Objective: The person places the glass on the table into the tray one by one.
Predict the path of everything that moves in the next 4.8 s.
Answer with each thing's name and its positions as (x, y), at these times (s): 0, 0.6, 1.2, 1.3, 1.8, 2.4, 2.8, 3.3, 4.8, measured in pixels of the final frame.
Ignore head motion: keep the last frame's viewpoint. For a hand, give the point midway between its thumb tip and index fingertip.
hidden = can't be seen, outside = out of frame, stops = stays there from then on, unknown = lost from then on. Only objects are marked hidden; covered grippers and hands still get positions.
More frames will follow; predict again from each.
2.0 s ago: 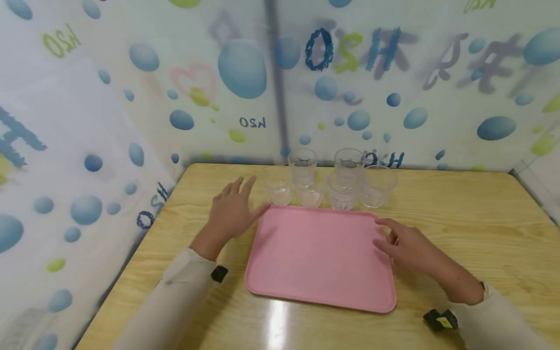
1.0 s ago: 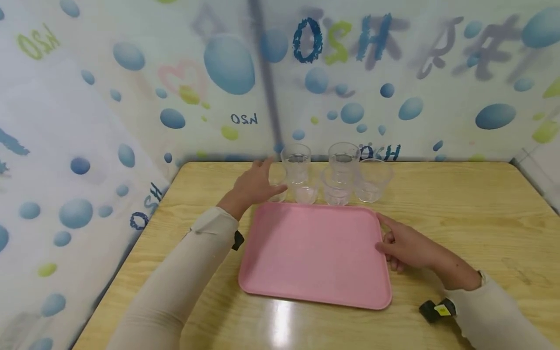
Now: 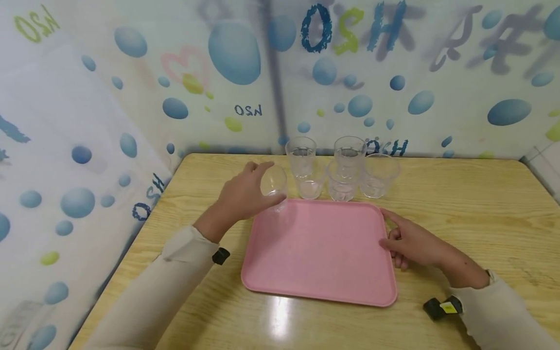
clear glass cup: (274, 187) (276, 202) (274, 205) (274, 205) (278, 209) stops
left hand: (275, 179) (279, 193) (278, 197) (278, 197) (295, 177) (316, 168) (317, 172) (318, 174) (314, 172)

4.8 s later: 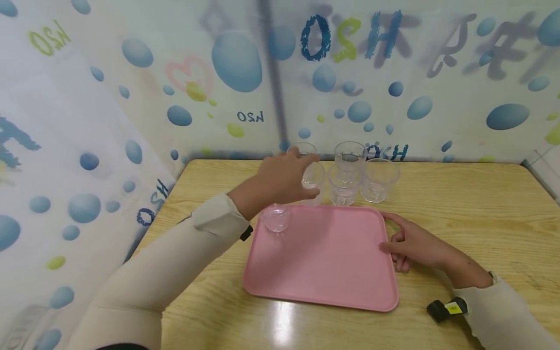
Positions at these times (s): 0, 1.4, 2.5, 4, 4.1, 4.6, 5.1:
clear glass cup: (309, 183) (273, 234) (270, 251) stops
left hand: (314, 176) (282, 240) (275, 250) (297, 177) (299, 170) (310, 152) (310, 154)

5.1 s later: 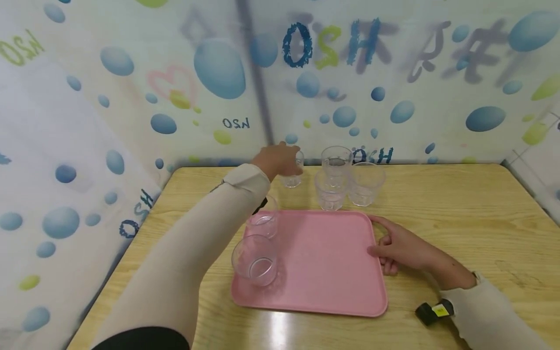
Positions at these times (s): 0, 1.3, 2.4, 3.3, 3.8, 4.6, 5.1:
clear glass cup: (291, 168) (292, 173) (296, 198) (307, 221) (303, 217) stops
left hand: (296, 159) (295, 165) (300, 190) (311, 216) (319, 209) (341, 181) (340, 183)

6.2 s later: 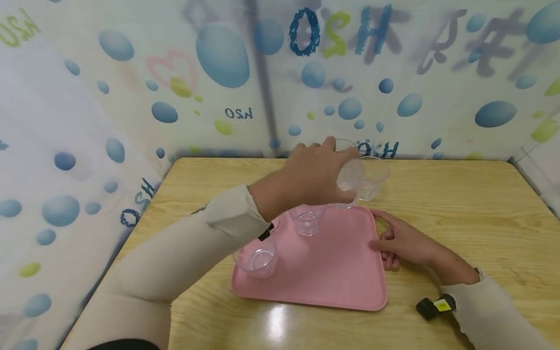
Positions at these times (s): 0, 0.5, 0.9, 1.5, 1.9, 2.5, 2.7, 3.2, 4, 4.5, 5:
clear glass cup: (346, 182) (342, 212) (328, 232) (310, 247) (308, 252) stops
left hand: (353, 174) (348, 209) (335, 233) (317, 250) (314, 255) (314, 237) (281, 203) (231, 180) (253, 211) stops

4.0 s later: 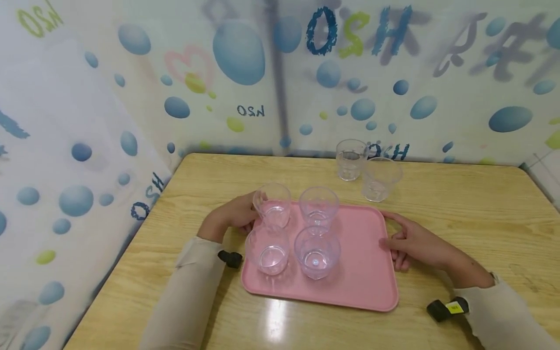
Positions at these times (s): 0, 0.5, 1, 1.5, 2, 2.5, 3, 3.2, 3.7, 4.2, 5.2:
clear glass cup: (381, 180) (381, 180) (378, 180) (378, 181) (372, 198) (365, 207) (363, 211) stops
right hand: (374, 228) (389, 179) (373, 167) (374, 167) (365, 185) (357, 198) (354, 203) (353, 203) (352, 204) (360, 190) (360, 149)

